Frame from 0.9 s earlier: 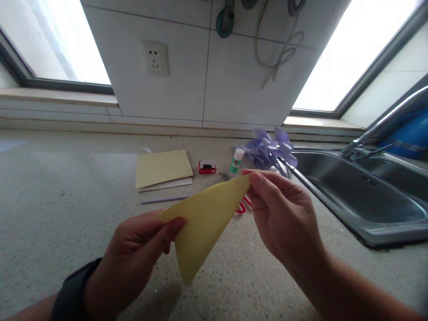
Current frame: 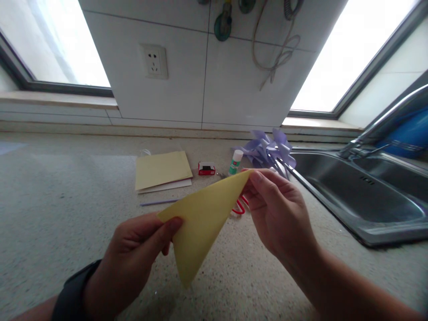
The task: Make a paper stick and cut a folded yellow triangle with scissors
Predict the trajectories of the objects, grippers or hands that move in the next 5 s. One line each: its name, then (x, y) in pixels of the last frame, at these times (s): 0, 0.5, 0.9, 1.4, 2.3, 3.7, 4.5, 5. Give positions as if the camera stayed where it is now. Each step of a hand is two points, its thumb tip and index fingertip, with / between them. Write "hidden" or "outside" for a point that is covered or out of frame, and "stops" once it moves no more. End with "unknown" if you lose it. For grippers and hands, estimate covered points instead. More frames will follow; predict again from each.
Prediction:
yellow paper triangle: (198, 222) (198, 222) (197, 219) (197, 217) (200, 215) (209, 218) (208, 221) (208, 216)
left hand: (176, 220)/(164, 254) (176, 221)/(165, 254) (176, 217)/(165, 248) (178, 215)/(169, 245) (181, 218)/(172, 248) (179, 214)/(180, 235) (178, 214)/(187, 226) (180, 217)/(189, 224)
right hand: (251, 172)/(243, 175) (250, 174)/(246, 180) (231, 184)/(227, 190) (220, 192)/(215, 200) (221, 191)/(216, 193) (225, 189)/(222, 187) (219, 194)/(215, 188) (220, 194)/(216, 188)

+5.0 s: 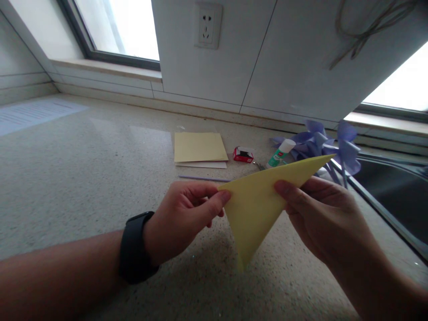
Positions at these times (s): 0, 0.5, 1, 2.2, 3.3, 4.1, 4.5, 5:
yellow paper triangle: (261, 203) (260, 206) (259, 206) (263, 239) (273, 252) (270, 249) (261, 235) (251, 215)
left hand: (230, 196)/(237, 206) (230, 194)/(229, 209) (230, 195)/(229, 210) (243, 213)/(239, 236) (244, 234)/(215, 250) (243, 227)/(215, 247) (234, 214)/(219, 240) (231, 200)/(223, 228)
right hand: (276, 183)/(271, 176) (279, 182)/(270, 176) (278, 182)/(269, 177) (264, 197)/(251, 197) (293, 176)/(287, 189) (283, 184)/(277, 206) (272, 188)/(263, 204) (258, 193)/(257, 215)

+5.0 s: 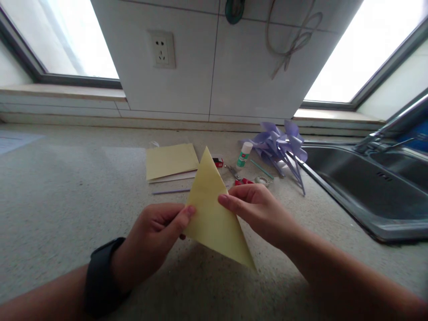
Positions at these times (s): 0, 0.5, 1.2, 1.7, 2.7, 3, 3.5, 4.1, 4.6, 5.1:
yellow paper triangle: (214, 218) (203, 197) (192, 185) (188, 183) (212, 204) (206, 195) (206, 197) (224, 251) (230, 267) (237, 246)
left hand: (194, 208)/(192, 235) (189, 196)/(191, 213) (178, 186)/(182, 201) (177, 183)/(179, 191) (194, 204)/(196, 226) (191, 200)/(196, 216) (191, 200)/(195, 224) (195, 235)/(185, 246) (209, 263)/(217, 248) (209, 272)/(218, 253)
right hand: (216, 197)/(221, 216) (209, 215)/(209, 222) (218, 191)/(223, 211) (221, 190)/(231, 204) (211, 211)/(213, 218) (214, 192)/(227, 209) (217, 190)/(228, 207) (220, 230)/(245, 236) (228, 239)/(251, 235) outside/(202, 242)

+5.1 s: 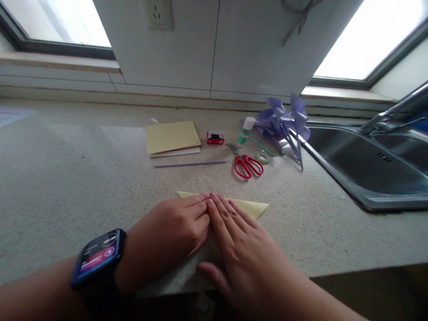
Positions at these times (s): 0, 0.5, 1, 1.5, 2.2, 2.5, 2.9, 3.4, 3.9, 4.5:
yellow paper triangle: (235, 210) (221, 219) (219, 219) (220, 216) (234, 220) (223, 229) (227, 229) (228, 229) (256, 271) (231, 233)
left hand: (209, 230)/(217, 216) (184, 224)/(189, 200) (179, 225)/(185, 199) (190, 239)/(204, 198) (201, 267)/(215, 214) (210, 267)/(204, 212) (198, 247)/(185, 206) (189, 240)/(187, 201) (164, 219)/(175, 198) (185, 241)/(203, 234)
right hand: (197, 265)/(203, 206) (241, 247)/(245, 201) (261, 240)/(259, 204) (266, 236)/(261, 202) (202, 256)/(206, 208) (232, 247)/(231, 208) (275, 245)/(270, 211) (260, 260)/(258, 215) (292, 276)/(278, 272) (249, 221)/(244, 206)

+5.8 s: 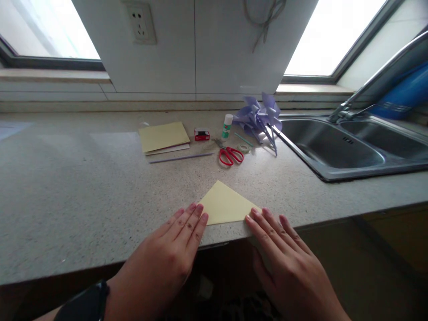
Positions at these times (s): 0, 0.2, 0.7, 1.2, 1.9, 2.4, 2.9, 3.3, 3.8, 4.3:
yellow paper triangle: (223, 206) (224, 207) (222, 207) (222, 208) (223, 208) (223, 209) (224, 209) (218, 219) (217, 225) (184, 222)
left hand: (189, 248)/(206, 219) (190, 251)/(204, 221) (179, 259)/(181, 228) (180, 258)/(178, 229) (193, 254)/(205, 238) (198, 251)/(205, 236) (185, 246)/(183, 249) (203, 289)/(204, 290) (168, 201)/(171, 217) (180, 199)/(183, 200)
right hand: (261, 248)/(248, 219) (273, 247)/(264, 217) (275, 249)/(265, 218) (277, 246)/(270, 216) (215, 264)/(201, 239) (250, 245)/(242, 227) (251, 247)/(248, 225) (229, 250)/(218, 246) (243, 240)/(229, 239) (207, 234)/(197, 234)

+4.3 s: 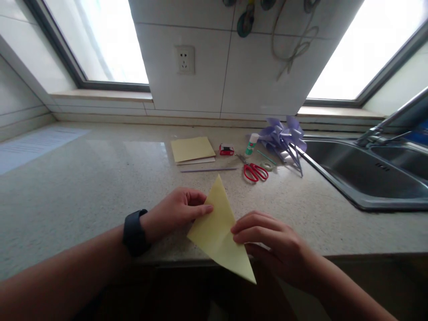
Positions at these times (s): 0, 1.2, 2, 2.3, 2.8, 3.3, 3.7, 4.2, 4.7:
yellow paper triangle: (219, 232) (199, 191) (203, 189) (203, 187) (204, 185) (210, 187) (217, 195) stops
left hand: (215, 209)/(215, 211) (204, 183)/(205, 183) (202, 180)/(202, 182) (202, 178)/(207, 179) (211, 192)/(210, 186) (214, 199)/(215, 195) (218, 206)/(218, 205) stops
right hand: (244, 246)/(236, 245) (210, 195)/(210, 190) (216, 191)/(216, 193) (214, 188)/(215, 187) (211, 187)/(216, 181) (212, 184)/(217, 188) (218, 178)/(219, 188) (219, 179)/(218, 189) (220, 181)/(222, 191)

